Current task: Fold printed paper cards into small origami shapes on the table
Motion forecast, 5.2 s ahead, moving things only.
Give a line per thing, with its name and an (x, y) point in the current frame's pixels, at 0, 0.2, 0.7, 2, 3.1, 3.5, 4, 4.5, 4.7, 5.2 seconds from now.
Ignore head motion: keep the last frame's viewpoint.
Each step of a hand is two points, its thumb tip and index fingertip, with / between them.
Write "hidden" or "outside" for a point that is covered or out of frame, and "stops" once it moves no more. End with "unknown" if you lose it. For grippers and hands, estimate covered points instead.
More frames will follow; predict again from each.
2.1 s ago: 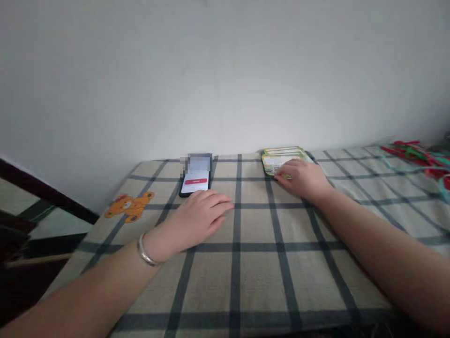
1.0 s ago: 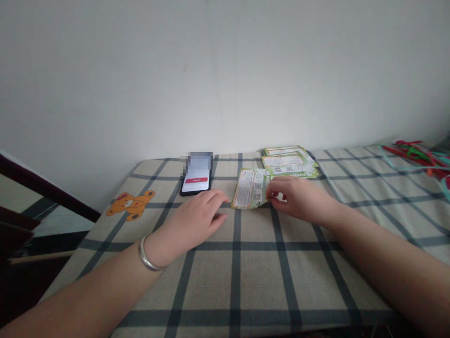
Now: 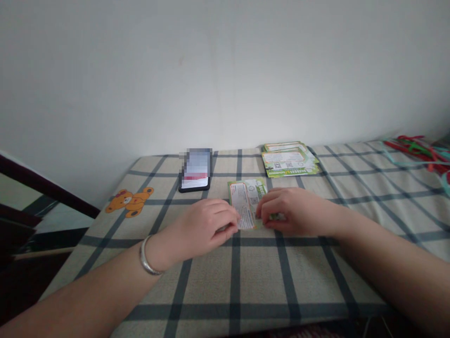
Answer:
printed green and white paper card: (249, 204) (249, 215) (253, 219) (253, 208) (249, 206) stops
left hand: (236, 229)/(238, 227) (241, 243)/(243, 225) (228, 220)/(239, 210) (230, 225)/(242, 213) (230, 225)/(236, 210) stops
right hand: (269, 224)/(267, 230) (273, 233)/(268, 239) (273, 226)/(270, 230) (262, 198)/(260, 198) (258, 211)/(255, 208) (258, 211)/(254, 209) (257, 211)/(254, 209) (269, 207)/(266, 207) (264, 204)/(267, 203) (263, 207)/(258, 197)

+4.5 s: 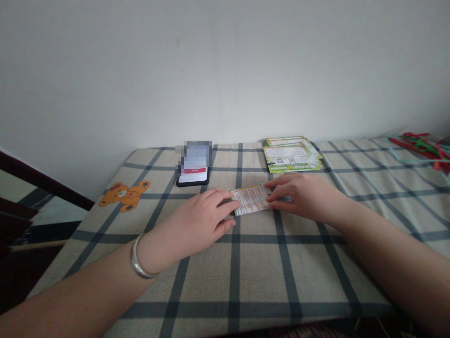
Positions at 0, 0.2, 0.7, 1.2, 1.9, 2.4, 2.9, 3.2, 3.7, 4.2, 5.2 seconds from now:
printed green and white paper card: (252, 199) (253, 199) (253, 200) (253, 199) (251, 200) (251, 200) (250, 200) (247, 200) (242, 199) (238, 201) (242, 202)
left hand: (233, 220)/(240, 205) (233, 219)/(240, 206) (232, 219)/(240, 206) (232, 219)/(240, 206) (231, 221)/(240, 208) (231, 220)/(240, 208) (231, 219)/(239, 205) (232, 217)/(240, 205) (229, 211)/(233, 196) (223, 196)/(226, 184) (223, 194)/(226, 188)
right hand: (272, 203)/(269, 203) (267, 199)/(270, 199) (266, 203)/(261, 192) (267, 204)/(265, 195) (263, 209)/(256, 200) (263, 208)/(257, 200) (262, 208)/(256, 201) (260, 205)/(254, 201) (254, 205)/(247, 198) (252, 213)/(239, 202) (254, 196)/(253, 184)

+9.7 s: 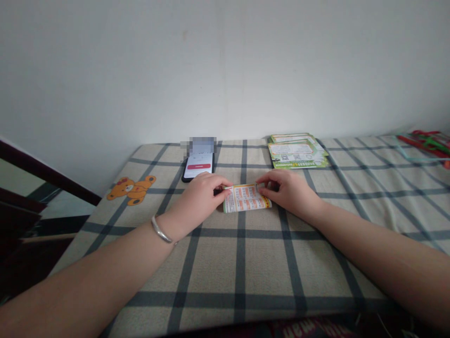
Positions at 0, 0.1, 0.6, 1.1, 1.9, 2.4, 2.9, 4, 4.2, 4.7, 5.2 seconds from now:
left hand: (229, 190)/(232, 189) (230, 191)/(232, 188) (230, 191)/(231, 189) (231, 194)/(235, 194) (232, 204)/(233, 202) (233, 204)/(232, 204) (230, 209)/(237, 211) (232, 215)/(240, 218) (232, 216)/(239, 219) (231, 216)/(238, 219) (227, 212)/(239, 220)
right hand: (261, 190)/(257, 186) (261, 189)/(257, 186) (260, 189)/(256, 184) (262, 192)/(252, 197) (256, 202)/(253, 199) (254, 208)/(245, 211) (256, 213)/(249, 214) (256, 214)/(246, 215) (256, 215)/(247, 217) (254, 215)/(247, 215) (261, 214)/(256, 216)

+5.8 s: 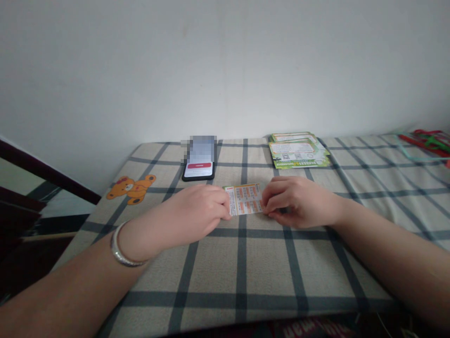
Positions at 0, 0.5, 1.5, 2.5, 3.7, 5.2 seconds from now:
left hand: (221, 215)/(228, 224) (219, 213)/(229, 224) (225, 207)/(234, 198) (230, 207)/(237, 188) (233, 216)/(236, 202) (231, 206)/(230, 207)
right hand: (272, 216)/(272, 220) (277, 215)/(277, 220) (260, 216)/(258, 195) (258, 203)/(251, 189) (262, 204)/(260, 206) (266, 197)/(267, 198)

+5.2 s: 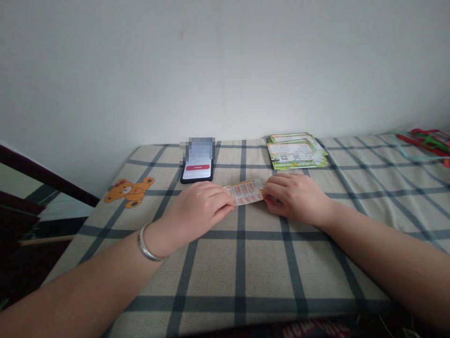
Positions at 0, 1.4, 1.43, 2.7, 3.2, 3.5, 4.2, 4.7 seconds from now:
printed green and white paper card: (247, 192) (249, 192) (249, 192) (250, 197) (254, 199) stops
left hand: (233, 207)/(232, 208) (225, 200)/(228, 200) (225, 200)/(228, 200) (234, 214)/(242, 209) (234, 220)/(248, 212) (236, 219)/(250, 211) (231, 221)/(250, 216) (231, 217)/(247, 213)
right hand: (267, 198)/(268, 199) (271, 203)/(260, 202) (271, 203)/(261, 202) (265, 212)/(261, 211) (272, 216)/(266, 217) (273, 215)/(270, 217) (264, 202)/(260, 200) (268, 213)/(254, 204)

